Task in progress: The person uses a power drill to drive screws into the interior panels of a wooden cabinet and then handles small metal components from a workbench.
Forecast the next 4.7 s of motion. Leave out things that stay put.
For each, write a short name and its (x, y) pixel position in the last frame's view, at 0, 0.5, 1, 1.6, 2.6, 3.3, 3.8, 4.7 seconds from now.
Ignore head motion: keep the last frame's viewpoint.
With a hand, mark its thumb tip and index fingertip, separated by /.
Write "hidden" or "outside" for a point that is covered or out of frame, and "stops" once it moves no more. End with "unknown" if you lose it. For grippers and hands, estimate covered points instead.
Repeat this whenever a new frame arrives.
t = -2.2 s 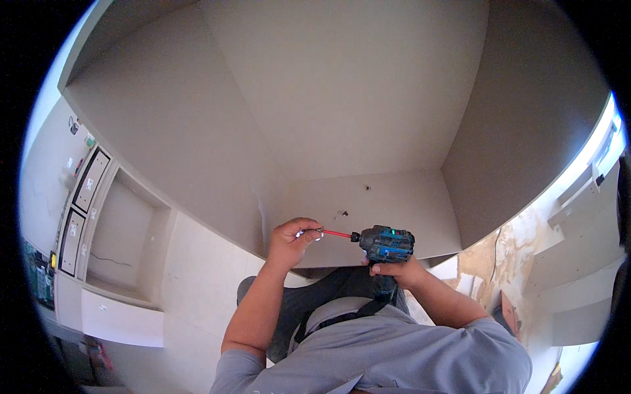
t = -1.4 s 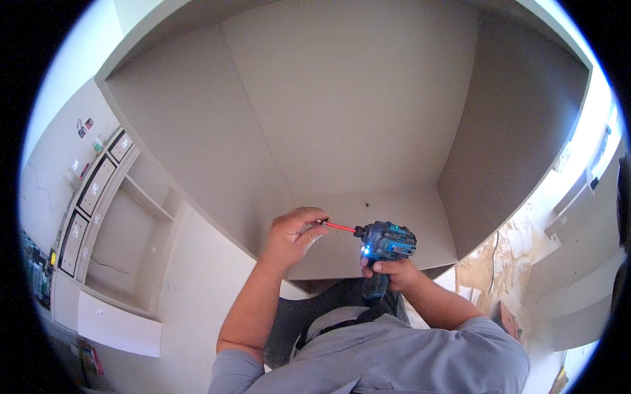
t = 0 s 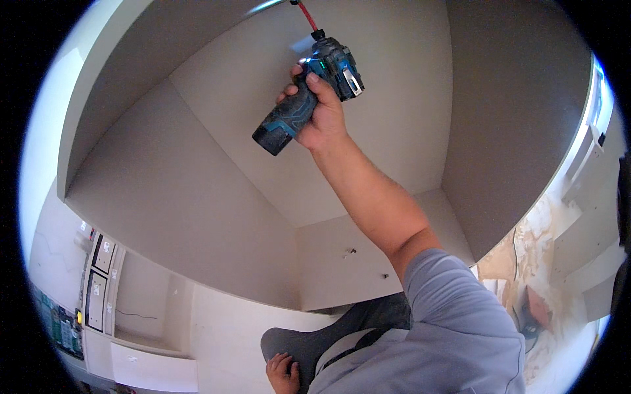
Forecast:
blue and black cordless drill with red bit: (319, 82) (317, 82) (315, 81) (314, 80) (413, 243) stops
left hand: (300, 365)/(295, 359) (301, 364)/(297, 358) (300, 363)/(296, 358) (298, 363)/(295, 357) (317, 336)/(314, 326) (330, 327)/(333, 325) (325, 329)/(330, 326) (355, 260)/(341, 242)
right hand: (311, 77)/(305, 68) (310, 79)/(303, 69) (309, 76)/(304, 66) (308, 75)/(302, 65) (431, 245)/(421, 226) (360, 234)/(362, 218) (375, 238)/(374, 225) (362, 251)/(360, 233)

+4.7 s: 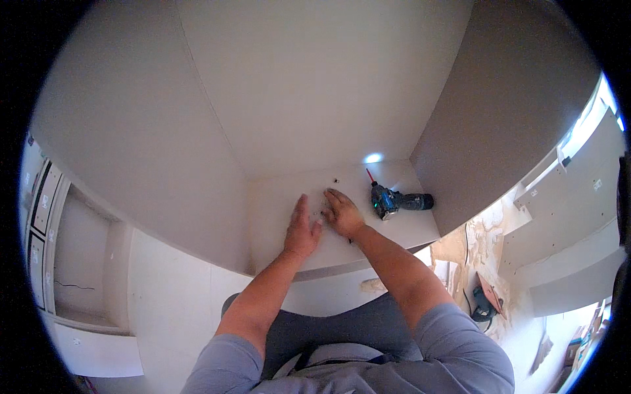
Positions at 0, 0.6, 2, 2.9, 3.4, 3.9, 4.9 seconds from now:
blue and black cordless drill with red bit: (389, 201) (389, 201) (389, 201) (389, 201) (389, 201) (389, 201) (405, 217)
left hand: (317, 221)/(304, 199) (306, 269)/(314, 267) (294, 245)/(286, 251) (294, 246)/(287, 252) (297, 248)/(291, 254) (298, 250)/(289, 255) (257, 235)/(258, 234)
right hand: (324, 213)/(324, 192) (309, 268)/(302, 253) (380, 128)/(382, 120) outside outside (354, 19)/(347, 30) (394, 240)/(396, 222)

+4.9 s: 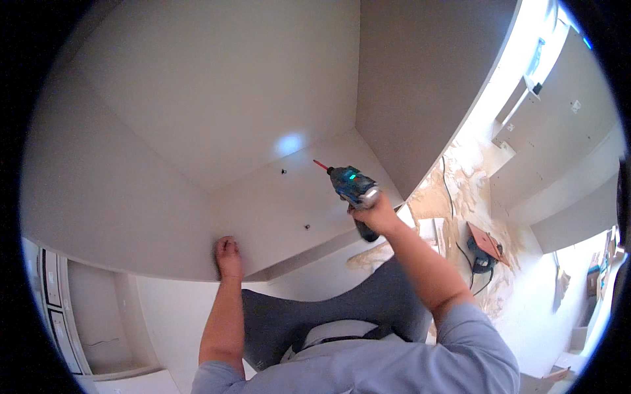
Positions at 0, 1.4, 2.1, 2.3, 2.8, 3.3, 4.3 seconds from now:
blue and black cordless drill with red bit: (355, 189) (385, 239) (357, 316) (352, 326) (359, 319) (364, 312) (357, 316)
small dark metal bracket with screw: hidden (226, 250) hidden hidden hidden (312, 297) (319, 301)
left hand: (233, 241)/(233, 240) (219, 246)/(221, 245) (297, 288)/(298, 282) (306, 301)/(308, 295) (317, 298)/(320, 293) (313, 297)/(317, 287) (312, 299)/(324, 296)
right hand: (352, 214)/(351, 196) (376, 265)/(367, 248) (358, 335)/(353, 313) (355, 341)/(349, 320) (362, 333)/(357, 318) (366, 329)/(362, 310) (364, 333)/(357, 315)

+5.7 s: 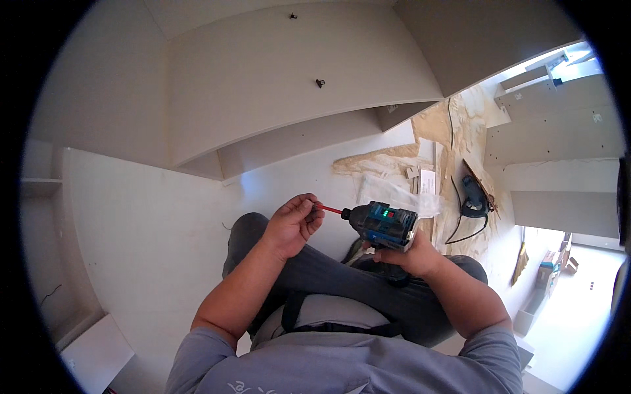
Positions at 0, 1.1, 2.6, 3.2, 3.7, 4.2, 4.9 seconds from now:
blue and black cordless drill with red bit: (385, 227) (379, 237) (375, 234) (366, 181) (332, 134) (329, 140) (332, 140)
small dark metal bracket with screw: (314, 205) (307, 209) (301, 208) (310, 165) (300, 135) stops
left hand: (306, 201)/(313, 199) (297, 202)/(313, 202) (291, 200)/(308, 203) (298, 195)/(309, 196) (267, 212)/(275, 209) stops
right hand: (376, 258)/(370, 234) (372, 265)/(370, 240) (365, 264)/(363, 241) (356, 204)/(354, 189) (323, 150)/(326, 144) (317, 141)/(319, 136) (317, 142)/(320, 137)

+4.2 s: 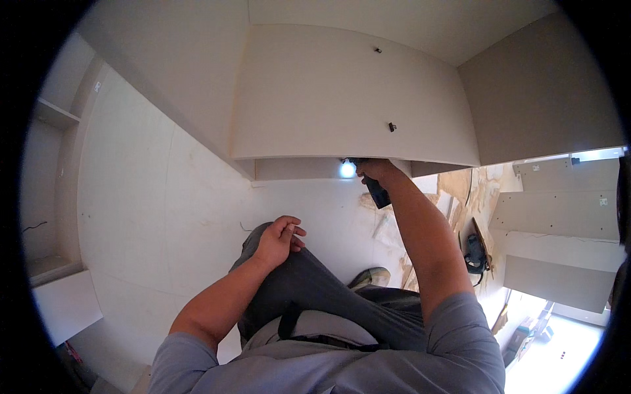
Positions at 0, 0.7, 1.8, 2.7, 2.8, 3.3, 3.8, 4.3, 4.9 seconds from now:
blue and black cordless drill with red bit: (367, 174) (367, 175) (365, 174) (367, 174) (366, 174) (365, 170) (380, 214) (400, 290) (469, 197)
left hand: (293, 224)/(299, 224) (294, 223)/(300, 228) (297, 226)/(301, 227) (297, 225)/(301, 227) (297, 226)/(301, 228) (297, 225)/(300, 227) (298, 225)/(301, 224) (315, 245)/(320, 245) (314, 122)/(314, 123)
right hand: (356, 172)/(358, 167) (355, 172)/(357, 168) (357, 174)/(361, 170) (357, 172)/(361, 168) (357, 172)/(361, 168) (355, 172)/(360, 168) (370, 228)/(371, 218) (379, 288)/(377, 271) (440, 214)/(443, 185)

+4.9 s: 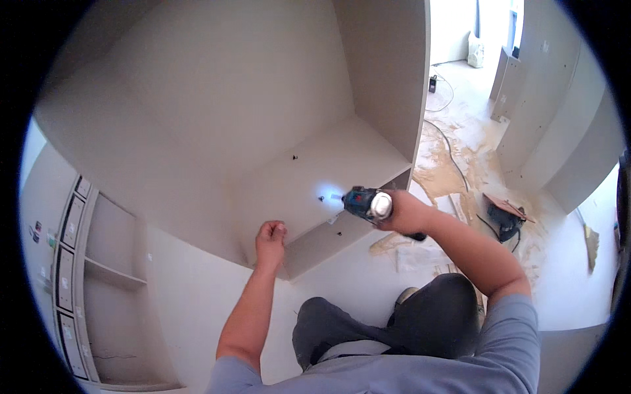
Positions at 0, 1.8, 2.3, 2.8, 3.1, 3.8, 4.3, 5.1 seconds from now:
blue and black cordless drill with red bit: (369, 205) (316, 145) hidden hidden hidden hidden hidden hidden
left hand: (283, 226)/(285, 227) (180, 350)/(191, 355) unknown
right hand: (378, 228)/(372, 208) (367, 240)/(374, 261) (162, 264)/(174, 266) (125, 214)/(129, 214) (85, 219)/(89, 218) (69, 217)/(68, 217) (69, 222)/(69, 224) (65, 229)/(66, 229)

